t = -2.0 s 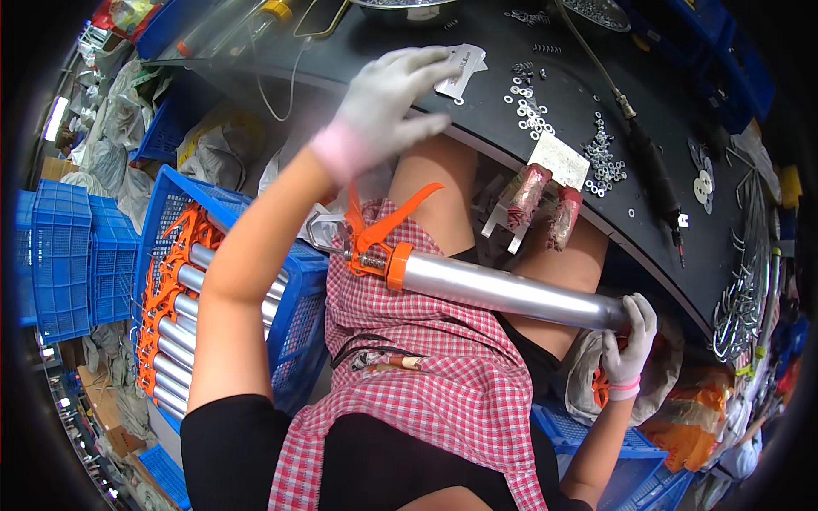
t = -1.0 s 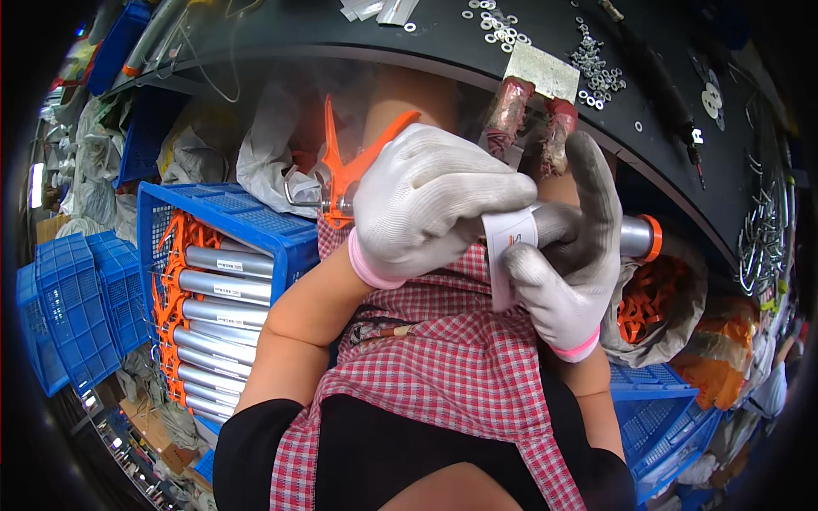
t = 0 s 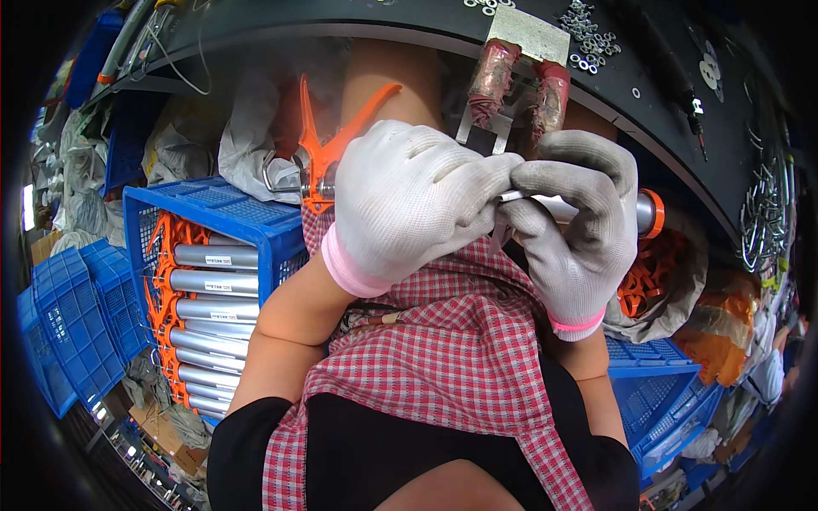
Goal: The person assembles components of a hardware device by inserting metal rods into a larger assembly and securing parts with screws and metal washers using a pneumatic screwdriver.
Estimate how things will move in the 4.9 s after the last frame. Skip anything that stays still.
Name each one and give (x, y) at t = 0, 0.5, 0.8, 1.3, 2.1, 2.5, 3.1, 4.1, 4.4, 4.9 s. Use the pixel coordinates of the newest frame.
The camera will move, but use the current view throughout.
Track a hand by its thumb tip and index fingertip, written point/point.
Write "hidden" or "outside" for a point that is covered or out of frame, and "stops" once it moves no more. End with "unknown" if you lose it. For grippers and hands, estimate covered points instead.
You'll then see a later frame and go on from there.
silver caulking gun with orange handle: (505, 202) (505, 202) (505, 202) (505, 202) (505, 202) (487, 191) (496, 194) (159, 341) (199, 316) (206, 319)
white printed label sticker: (504, 217) (508, 192) (498, 220) (491, 248) (533, 218) (535, 211) (534, 213) hidden hidden hidden
white label backing strip: hidden hidden hidden (488, 267) (374, 140) (326, 93) (326, 93) hidden hidden hidden
left hand: (486, 200)/(513, 168) (476, 201)/(506, 160) (494, 196)/(518, 150) (477, 195)/(499, 177) (359, 133)/(379, 89) (479, 236)/(508, 213) (475, 225)/(499, 208) (189, 261)/(192, 249) (203, 294)/(198, 311) (219, 302)/(194, 317)
right hand: (506, 201)/(526, 168) (516, 205)/(528, 184) (513, 206)/(537, 181) (498, 208)/(527, 187) (568, 220)/(609, 185) (571, 216)/(609, 178) (567, 212)/(617, 178) (292, 296)/(220, 289) (301, 252)/(253, 242) (319, 191)/(269, 197)

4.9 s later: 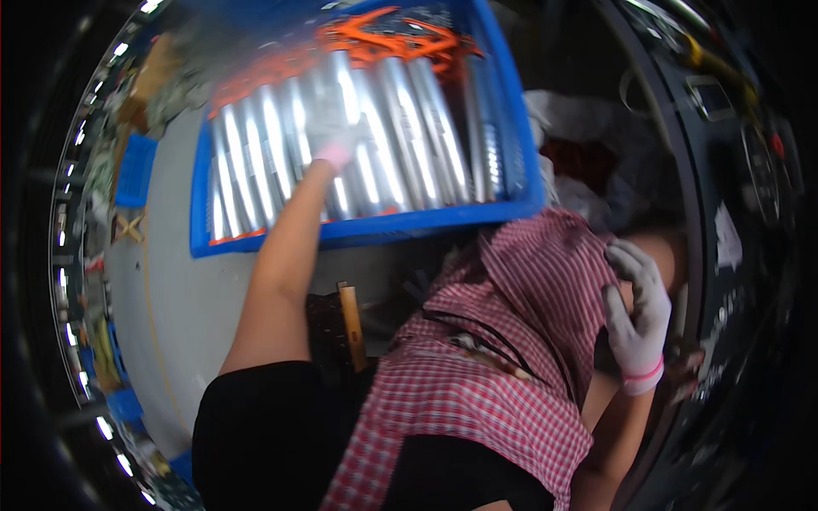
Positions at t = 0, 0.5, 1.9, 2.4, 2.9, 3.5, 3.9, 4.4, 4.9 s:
silver caulking gun with orange handle: (351, 115) (459, 97) hidden hidden hidden hidden hidden hidden hidden
orange caulking gun handle frame: hidden hidden hidden hidden hidden (688, 229) (676, 207) (726, 335) (714, 373)
small coil spring: hidden hidden hidden hidden hidden (749, 293) (735, 290) (741, 368) (722, 408)
left hand: (364, 121)/(335, 92) (572, 165)/(572, 161) outside outside unknown
right hand: (621, 288)/(618, 249) (697, 465)/(721, 435) unknown

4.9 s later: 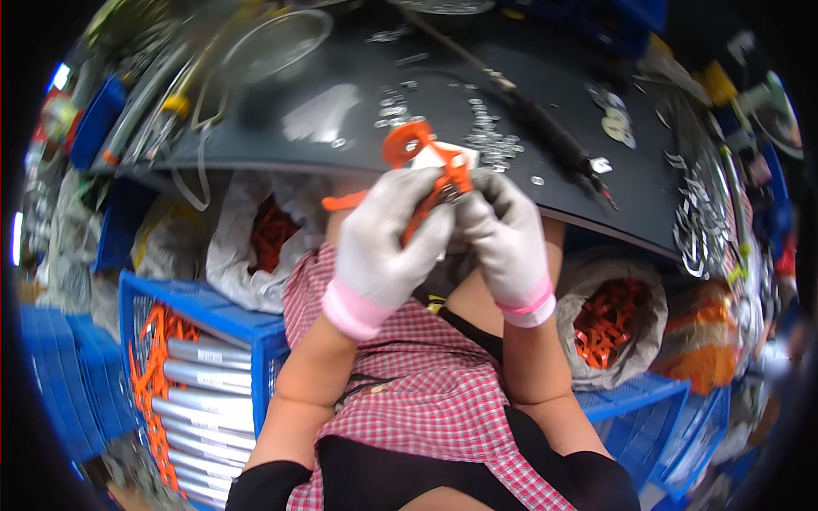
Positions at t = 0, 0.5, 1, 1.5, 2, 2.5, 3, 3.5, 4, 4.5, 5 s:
orange caulking gun handle frame: (432, 172) (445, 190) (441, 177) (407, 170) (376, 188) (285, 210) (289, 217) (311, 202) (463, 195) (464, 231) (482, 224)
small coil spring: (451, 192) (464, 220) (451, 204) (414, 201) hidden hidden hidden hidden hidden hidden hidden
long metal release plate: (599, 165) (599, 165) (617, 158) (439, 240) (381, 214) (302, 236) (305, 242) (327, 219) (478, 234) (471, 266) (493, 256)
small metal drive plate: hidden hidden hidden hidden (376, 39) (376, 39) (368, 36) (274, 115) (510, 184) hidden hidden
left hand: (440, 214)/(432, 179) (434, 230)/(444, 201) (440, 216)/(444, 184) (418, 209)/(415, 177) (417, 256)/(377, 189) (315, 246)/(293, 206) (313, 253)/(294, 222) (337, 233)/(308, 187) (458, 245)/(479, 163) (468, 274)/(484, 225) (483, 271)/(501, 213)
right hand: (465, 187)/(448, 191) (611, 159)/(629, 167) (623, 147)/(598, 112) (444, 214)/(444, 150) (394, 209)/(386, 117) (394, 44)/(396, 40) (380, 46)/(379, 37) (331, 147)/(325, 128) (522, 221)/(513, 203) (674, 249)/(682, 241) (675, 301)/(668, 289)

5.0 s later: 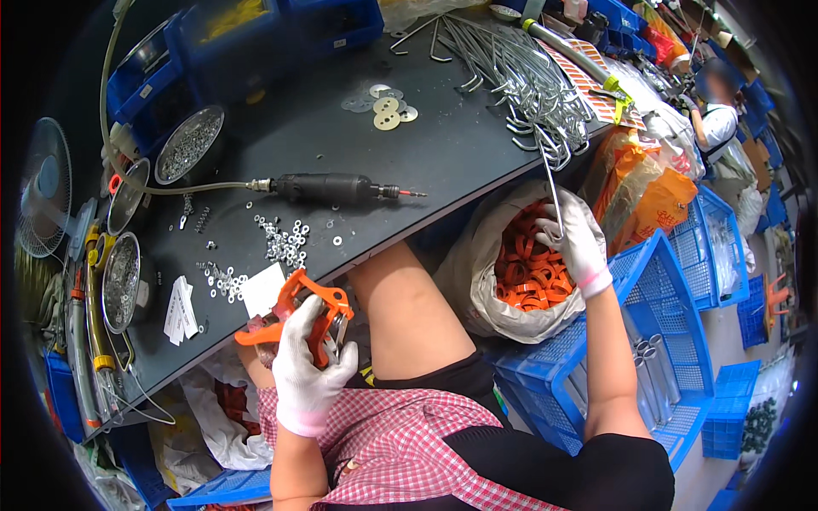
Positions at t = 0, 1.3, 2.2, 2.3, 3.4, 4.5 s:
orange caulking gun handle frame: (311, 317) (172, 337) (190, 333) (193, 335) (187, 342) (208, 344)
long metal release plate: (339, 332) (196, 313) (222, 328) (224, 333) (215, 344) (242, 343)
hooked steel rod: (551, 185) (318, 313) (325, 327) (328, 340) (331, 365) (326, 390)
left hand: (346, 345)/(314, 301) (212, 337)/(176, 304) (231, 339)/(198, 313) (234, 344)/(203, 316) (220, 349)/(191, 325) (254, 347)/(217, 325)
right hand: (568, 202)/(557, 196) (447, 344)/(413, 326) (409, 355)/(388, 324) (408, 364)/(389, 347) (390, 375)/(373, 379) (263, 344)/(253, 330)

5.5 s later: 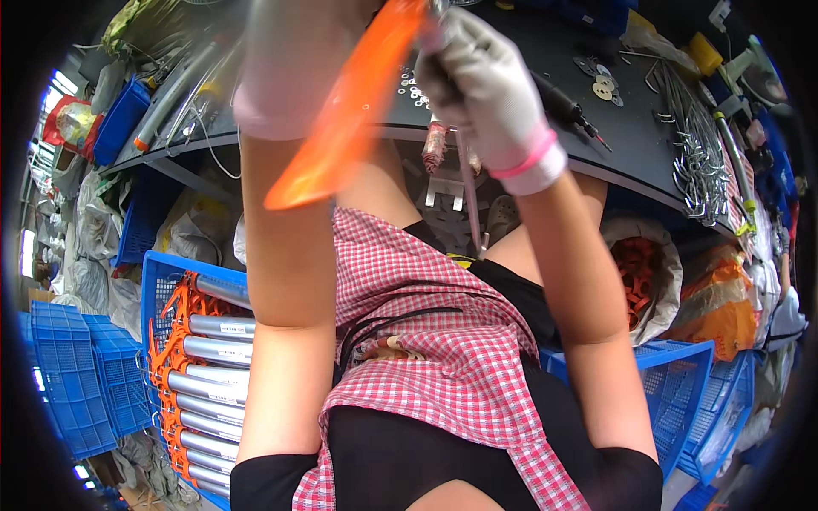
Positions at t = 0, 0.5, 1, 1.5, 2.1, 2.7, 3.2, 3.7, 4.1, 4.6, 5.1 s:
orange caulking gun handle frame: (383, 51) (476, 143) (415, 183) (432, 199) stops
hooked steel rod: (468, 179) (455, 89) (410, 158) (432, 161) stops
orange plastic ring cap: hidden hidden hidden (640, 310) (641, 93) (657, 111) (490, 228) (532, 208) (535, 194) (473, 181) (428, 208)
black plastic piston disc: hidden hidden hidden hidden (623, 83) (634, 94) (447, 170) (446, 182) (441, 179) (434, 185) (434, 183)
small metal washer: hidden hidden hidden (412, 56) (425, 164) (436, 175) (439, 179) (442, 184) (442, 184) hidden hidden
left hand: outside (458, 108)/(465, 99) (423, 161)/(425, 151) (408, 60)/(410, 54) (410, 160)/(402, 147) (445, 162)/(437, 168) (457, 211)/(439, 157) (457, 209)/(441, 158) (456, 209)/(439, 156) (446, 211)/(437, 162) (451, 220)/(429, 147)
right hand: (450, 10)/(424, 28) (612, 210)/(613, 204) (620, 294)/(630, 285) (642, 316)/(650, 299) (637, 84)/(638, 75) (641, 86)/(635, 89) (464, 174)/(493, 185) (488, 186)/(499, 166) (518, 149)/(507, 172) (463, 133)/(450, 132) (449, 155)/(451, 147)

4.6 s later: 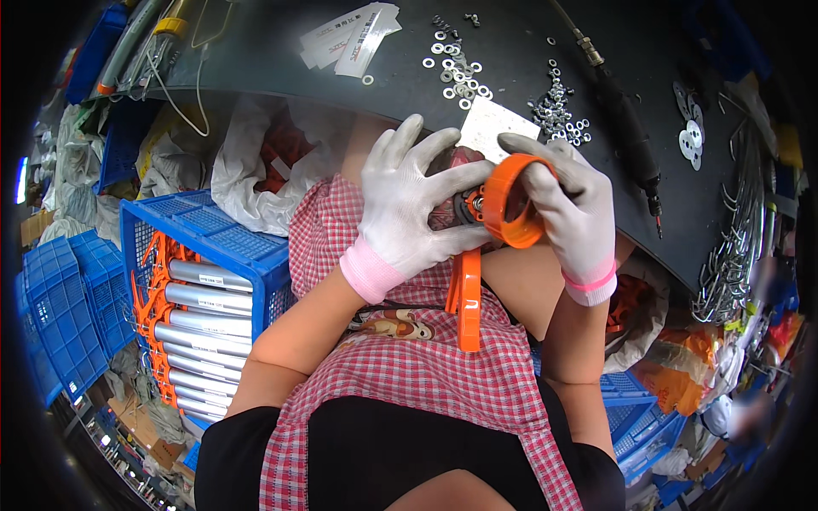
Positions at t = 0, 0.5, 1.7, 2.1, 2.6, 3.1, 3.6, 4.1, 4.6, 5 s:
orange plastic ring cap: (519, 201) (459, 211) (484, 205) (473, 188) stops
black pneumatic screwdriver: (629, 128) (629, 128) (620, 114) (661, 138) (692, 254) (701, 307) (693, 339) (688, 338) (685, 337) (685, 324)
small metal nut: hidden hidden hidden hidden (538, 98) (513, 67) (527, 242) (518, 243) (515, 227) hidden
left hand: (481, 233)/(485, 172) (484, 247)/(481, 159) (495, 254)/(491, 152) (544, 113)/(532, 83) (530, 104)/(519, 92) (524, 82)/(521, 73) (536, 286)/(522, 209) (516, 291)/(509, 216) (505, 250)/(561, 198) (531, 252)/(565, 192)
right hand: (534, 167)/(514, 145) (505, 178)/(507, 157) (614, 127)/(641, 107) (659, 127)/(651, 115) (725, 271)/(736, 202) (731, 341)/(759, 256) (735, 443)/(771, 376) (720, 438)/(759, 354) (714, 427)/(747, 343) (723, 411)/(755, 333)

